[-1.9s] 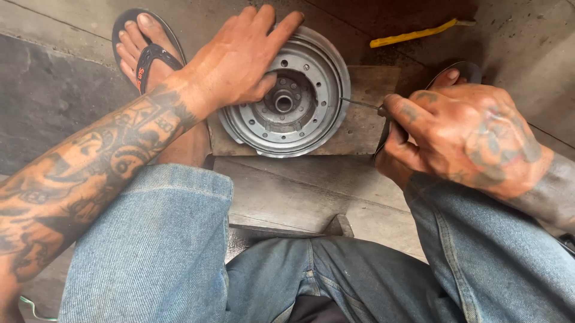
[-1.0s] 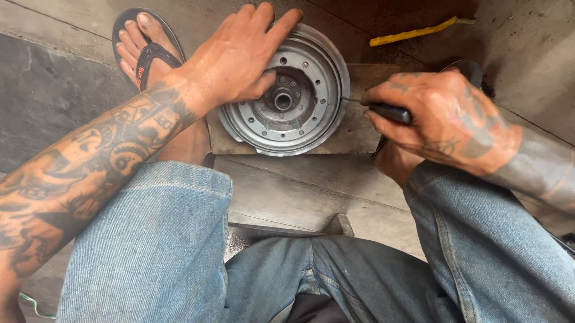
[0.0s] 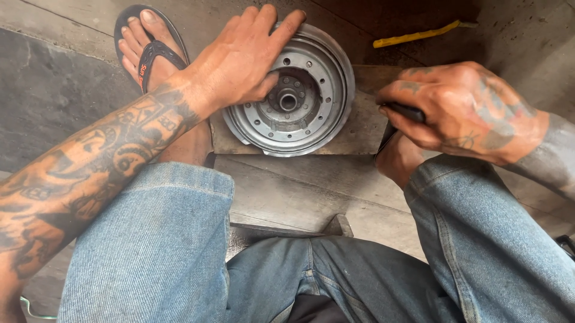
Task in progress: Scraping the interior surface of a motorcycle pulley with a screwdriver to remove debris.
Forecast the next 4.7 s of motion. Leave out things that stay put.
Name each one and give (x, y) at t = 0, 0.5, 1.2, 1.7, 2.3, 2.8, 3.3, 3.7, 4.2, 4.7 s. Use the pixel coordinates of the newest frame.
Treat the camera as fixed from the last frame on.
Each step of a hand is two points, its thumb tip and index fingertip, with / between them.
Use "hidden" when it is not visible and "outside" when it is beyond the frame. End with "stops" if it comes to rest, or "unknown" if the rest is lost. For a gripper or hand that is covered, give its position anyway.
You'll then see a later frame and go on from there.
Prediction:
black-handled screwdriver: (392, 107) (390, 109) (385, 106) (381, 108) (383, 106) (361, 94) (354, 102) (354, 108) (354, 104) (354, 114)
right hand: (388, 116)/(379, 99) (381, 120)/(374, 103) (379, 113)/(372, 97) (378, 116)/(373, 100) (378, 112)/(372, 96) (385, 114)/(381, 112) (374, 120)/(371, 136) (363, 128)/(369, 144) (359, 125)/(367, 140) (356, 136)/(362, 149)

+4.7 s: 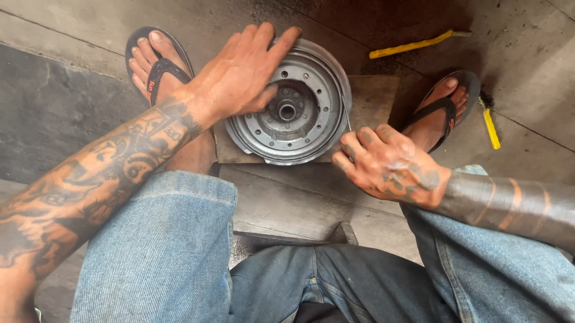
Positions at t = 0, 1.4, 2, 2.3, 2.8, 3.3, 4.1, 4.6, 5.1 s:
round silver metal pulley: (287, 104) (287, 105) (286, 109) (286, 109) (289, 107) (285, 112) (283, 113) stops
black-handled screwdriver: (349, 127) (352, 94) (350, 108) (349, 96) (352, 102) (349, 105) (347, 105) (344, 109) (342, 105)
left hand: (272, 88)/(294, 30) (273, 88)/(297, 29) (279, 87)/(313, 39) (279, 91)/(312, 38) (266, 102)/(257, 39) (273, 103)/(290, 41) (269, 102)/(269, 43) (277, 100)/(288, 34) (269, 98)/(277, 41)
right hand: (352, 147)/(358, 160) (370, 107)/(359, 105) (364, 129)/(369, 135) (362, 113)/(373, 119) (371, 122)/(373, 127) (369, 125)/(367, 125) (370, 122)/(369, 132) (364, 132)/(366, 137) (363, 127)/(364, 131)

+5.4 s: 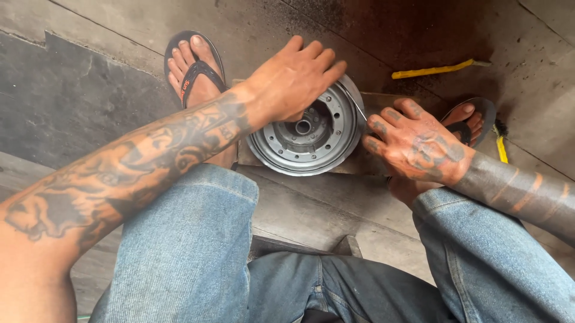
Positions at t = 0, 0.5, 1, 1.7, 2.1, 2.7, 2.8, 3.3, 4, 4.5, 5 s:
black-handled screwdriver: (364, 118) (370, 148) (381, 139) (402, 123) (399, 118) (390, 103) (389, 102) (356, 109) (355, 118) (357, 127) (353, 134)
left hand: (301, 113)/(339, 64) (302, 103)/(325, 60) (293, 108)/(304, 60) stops
right hand: (381, 139)/(378, 142) (382, 179)/(388, 181) (380, 169)/(383, 161) (393, 135)/(390, 155) (387, 135)/(379, 152) (379, 115)/(380, 124) (376, 114)/(391, 120) (364, 143)/(380, 145) (361, 160)/(367, 158) (372, 158)/(364, 161) (353, 167)/(353, 161)

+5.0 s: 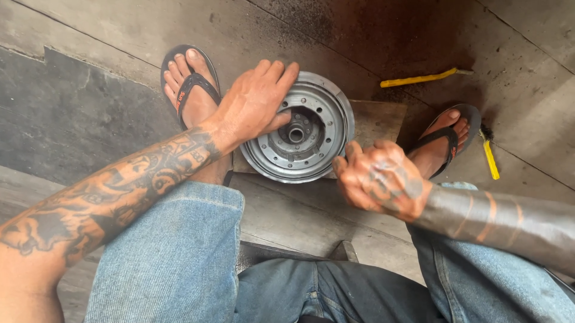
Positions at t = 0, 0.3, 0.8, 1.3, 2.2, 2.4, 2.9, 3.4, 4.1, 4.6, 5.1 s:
black-handled screwdriver: (346, 139) (352, 135) (359, 136) (359, 132) (341, 97) (354, 108) (348, 99) (333, 89) (358, 110) (362, 114) (364, 115)
left hand: (289, 118)/(294, 67) (286, 116)/(288, 68) (285, 120)/(283, 73) (285, 118)/(282, 71) (284, 121)/(278, 79) (284, 123)/(277, 81) (284, 126)/(274, 80) (290, 126)/(277, 81) (293, 123)/(283, 78) (291, 126)/(281, 77) (289, 130)/(269, 87)
right hand: (347, 171)/(346, 166) (359, 166)/(363, 166) (369, 166)/(373, 165) (367, 152)/(372, 152) (377, 147)/(354, 104) (374, 142)/(359, 108) (379, 129)/(355, 92) (374, 116)/(341, 87) (397, 153)/(365, 109) (384, 139)/(367, 116) (392, 146)/(372, 116)

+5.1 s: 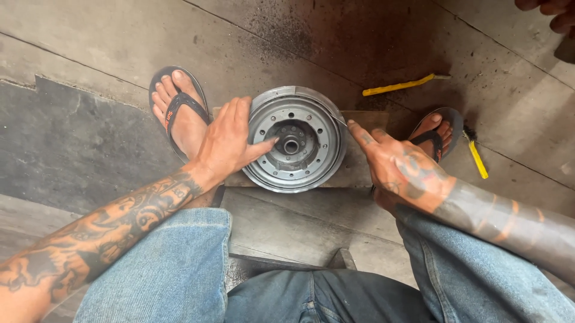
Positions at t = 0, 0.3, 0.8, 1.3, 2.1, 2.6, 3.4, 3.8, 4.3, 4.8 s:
round silver metal pulley: (291, 140) (291, 140) (293, 136) (295, 135) (296, 138) (295, 139) (298, 145) (297, 149) (300, 153) (298, 154)
black-handled screwdriver: (344, 124) (330, 111) (342, 116) (347, 123) (348, 133) (350, 138) (346, 130) (349, 136) (346, 133) (352, 143)
left hand: (274, 142)/(252, 102) (274, 141)/(251, 103) (273, 146)/(247, 109) (282, 133)/(269, 80) (281, 123)/(284, 80) (275, 127)/(276, 83) (279, 137)/(278, 88) (270, 148)/(260, 106) (271, 144)/(256, 98) (291, 142)/(277, 114)
right hand: (373, 153)/(352, 125) (363, 141)/(339, 111) (373, 152)/(349, 120) (375, 162)/(355, 128) (372, 168)/(355, 136) (372, 159)/(356, 131) (372, 161)/(354, 133) (375, 167)/(357, 142) (379, 165)/(355, 135) (365, 159)/(338, 127)

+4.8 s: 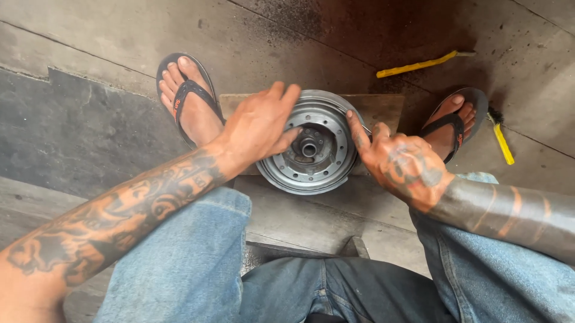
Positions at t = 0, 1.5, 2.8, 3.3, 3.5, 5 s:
round silver metal pulley: (309, 144) (318, 156) (324, 154) (313, 148) stops
left hand: (302, 131)/(287, 101) (318, 152)/(323, 91) (313, 145)/(297, 96) (287, 153)/(256, 130) (280, 148)/(249, 114) (299, 147)/(304, 89)
right hand: (381, 147)/(351, 114) (386, 149)/(349, 123) (393, 143)/(352, 119) (390, 142)/(351, 114) (391, 143)/(352, 119) (355, 122)/(320, 105)

